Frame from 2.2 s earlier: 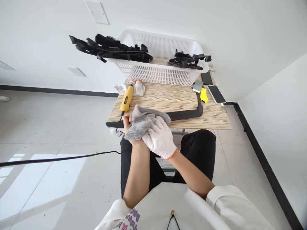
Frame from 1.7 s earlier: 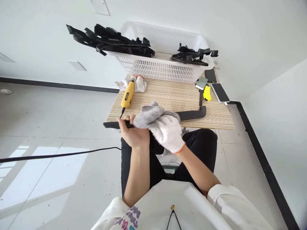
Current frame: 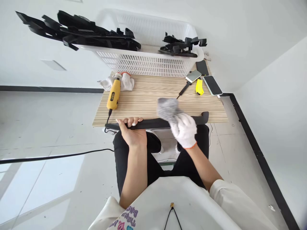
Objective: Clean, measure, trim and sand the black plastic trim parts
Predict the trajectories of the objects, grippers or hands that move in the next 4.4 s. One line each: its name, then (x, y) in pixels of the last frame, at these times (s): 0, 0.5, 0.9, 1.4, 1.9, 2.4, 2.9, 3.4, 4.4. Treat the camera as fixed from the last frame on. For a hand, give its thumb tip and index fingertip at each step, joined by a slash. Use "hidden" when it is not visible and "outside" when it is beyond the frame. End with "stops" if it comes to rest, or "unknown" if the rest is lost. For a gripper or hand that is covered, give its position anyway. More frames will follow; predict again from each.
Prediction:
gray fluffy cloth: (168, 109) (153, 116) (181, 108) (197, 108) (191, 114) (153, 110) (144, 110) (205, 102) (209, 100)
right hand: (172, 123)/(173, 117) (144, 131)/(149, 126) (168, 119)/(172, 114) (182, 118)/(185, 114) (184, 120)/(187, 117) (146, 125)/(150, 118) (140, 124)/(143, 117) (195, 108)/(199, 106) (199, 106)/(201, 107)

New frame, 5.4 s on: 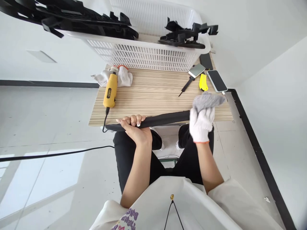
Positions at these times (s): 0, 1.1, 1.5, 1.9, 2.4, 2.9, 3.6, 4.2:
gray fluffy cloth: (207, 102) (199, 107) (198, 108) (172, 118) (183, 116) (142, 126) (142, 130) (177, 125)
left hand: (109, 120)/(130, 126) (111, 121)/(130, 127) (111, 120)/(130, 127) (111, 120)/(131, 127) (113, 119)/(131, 128) (117, 115)/(133, 124) (111, 118)/(129, 128) (112, 117)/(127, 127)
right hand: (192, 111)/(197, 111) (183, 120)/(192, 114) (178, 123)/(185, 117) (165, 132)/(169, 123) (179, 130)/(181, 120) (151, 139)/(147, 125) (157, 132)/(150, 123) (187, 125)/(182, 119)

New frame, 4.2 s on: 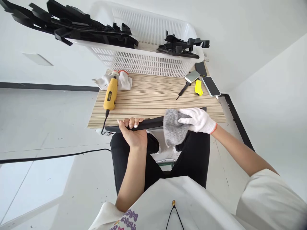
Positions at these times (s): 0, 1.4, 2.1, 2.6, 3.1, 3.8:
gray fluffy cloth: (175, 126) (148, 128) (163, 125) (172, 125) (142, 131) (177, 126)
left hand: (112, 117)/(127, 127) (107, 121)/(124, 128) stops
right hand: (184, 126)/(179, 120) (156, 130)/(147, 125) (173, 126)/(166, 123) (183, 125)/(175, 123) (149, 132)/(143, 127) (188, 127)/(181, 124)

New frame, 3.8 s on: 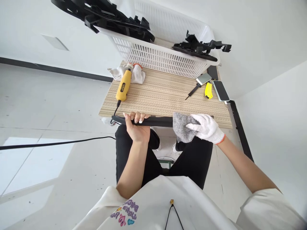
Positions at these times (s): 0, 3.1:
long black plastic trim piece: (163, 121) (191, 95)
gray fluffy cloth: (183, 127) (189, 104)
left hand: (119, 110)/(133, 121) (172, 147)/(179, 132)
right hand: (193, 129)/(187, 125) (194, 115)/(199, 102)

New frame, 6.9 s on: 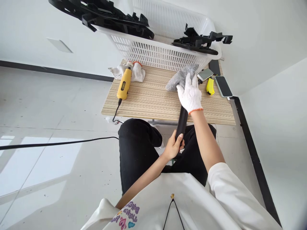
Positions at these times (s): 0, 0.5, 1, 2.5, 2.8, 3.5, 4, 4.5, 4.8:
gray fluffy cloth: (182, 78) (179, 84) (180, 91) (180, 81) (179, 95) (180, 91) (177, 95) (178, 95) (179, 73)
right hand: (179, 87)/(188, 74) (177, 94)/(186, 80) (176, 104)/(186, 90) (178, 91)/(188, 77) (172, 110)/(185, 96) (170, 108)/(186, 94) (170, 110)/(185, 95) (170, 108)/(185, 93) (175, 79)/(187, 68)

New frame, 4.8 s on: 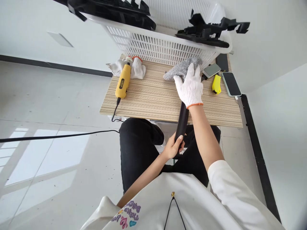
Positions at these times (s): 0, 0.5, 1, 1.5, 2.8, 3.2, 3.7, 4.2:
gray fluffy cloth: (183, 69) (182, 72) (180, 84) (173, 95) (180, 88) (181, 78) stops
left hand: (182, 136)/(184, 136) (182, 136)/(184, 136) (181, 135)/(182, 137) (180, 137)/(179, 140) (179, 136)/(178, 139) (179, 135)/(179, 137) stops
right hand: (178, 76)/(192, 63) (177, 80)/(191, 67) (173, 100)/(189, 83) (166, 116)/(182, 99) (168, 106)/(185, 90) (173, 94)/(189, 79) (172, 95)/(186, 79) (169, 96)/(184, 79)

